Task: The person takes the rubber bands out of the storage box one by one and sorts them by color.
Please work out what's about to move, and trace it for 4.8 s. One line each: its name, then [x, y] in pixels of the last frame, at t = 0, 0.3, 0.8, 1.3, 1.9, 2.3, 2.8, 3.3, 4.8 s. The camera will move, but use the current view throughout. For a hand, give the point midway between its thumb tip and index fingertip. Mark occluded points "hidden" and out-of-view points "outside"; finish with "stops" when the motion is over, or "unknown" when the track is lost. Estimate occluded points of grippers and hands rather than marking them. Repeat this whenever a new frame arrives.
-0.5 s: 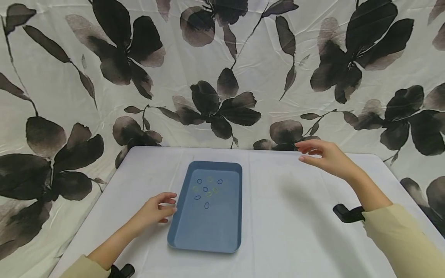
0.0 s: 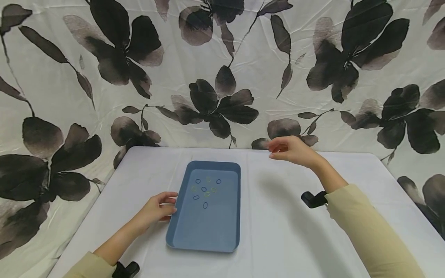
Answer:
right hand: [260, 152] [243, 158] [221, 167] [209, 177] [213, 181] [211, 184] [212, 185] [213, 184] [213, 177]

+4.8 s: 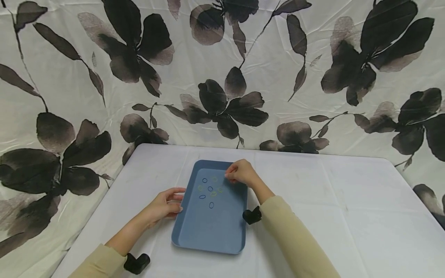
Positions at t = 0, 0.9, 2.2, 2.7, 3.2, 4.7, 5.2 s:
blue rubber band: [225, 177] [232, 175] [252, 179] [257, 181] [261, 184] stops
right hand: [220, 175] [227, 174] [247, 177] [252, 179] [255, 182] [259, 179] [252, 170]

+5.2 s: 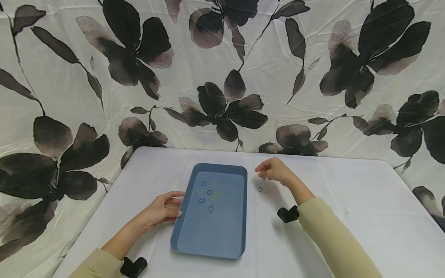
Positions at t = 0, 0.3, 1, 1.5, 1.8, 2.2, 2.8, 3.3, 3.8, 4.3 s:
right hand: [251, 172] [244, 170] [224, 172] [213, 181] [212, 184] [213, 191] [214, 194] [215, 194] [215, 189] [219, 186]

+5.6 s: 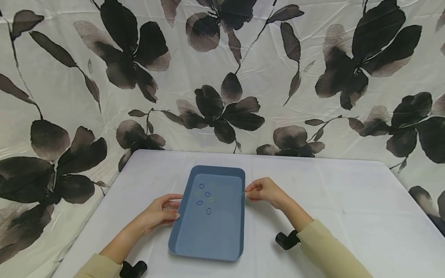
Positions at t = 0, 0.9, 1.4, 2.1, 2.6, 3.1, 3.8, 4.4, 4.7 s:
yellow rubber band: [244, 192] [254, 203] [256, 205] [257, 205] [257, 205] [257, 205] hidden hidden hidden
right hand: [240, 193] [247, 203] [250, 202] [252, 202] [250, 188] [236, 178] [219, 175] [212, 180] [210, 181]

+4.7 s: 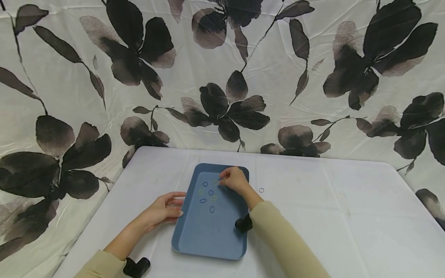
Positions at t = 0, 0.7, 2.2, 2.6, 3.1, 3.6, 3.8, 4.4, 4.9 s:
yellow rubber band: [216, 183] [216, 183] [217, 184] [218, 184] [220, 182] [223, 181] [225, 181] [235, 180] [244, 180]
right hand: [214, 180] [210, 180] [213, 183] [214, 183] [216, 181] [219, 181] [221, 181] [231, 178] [238, 179]

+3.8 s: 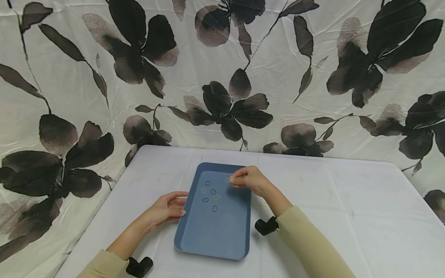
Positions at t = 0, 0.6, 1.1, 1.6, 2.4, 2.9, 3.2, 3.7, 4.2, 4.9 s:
yellow rubber band: [229, 180] [239, 178] [247, 178] [257, 181] [271, 196] [272, 205] stops
right hand: [224, 179] [234, 177] [242, 178] [251, 180] [265, 195] [265, 202] [265, 203] [267, 203] [265, 192] [251, 179]

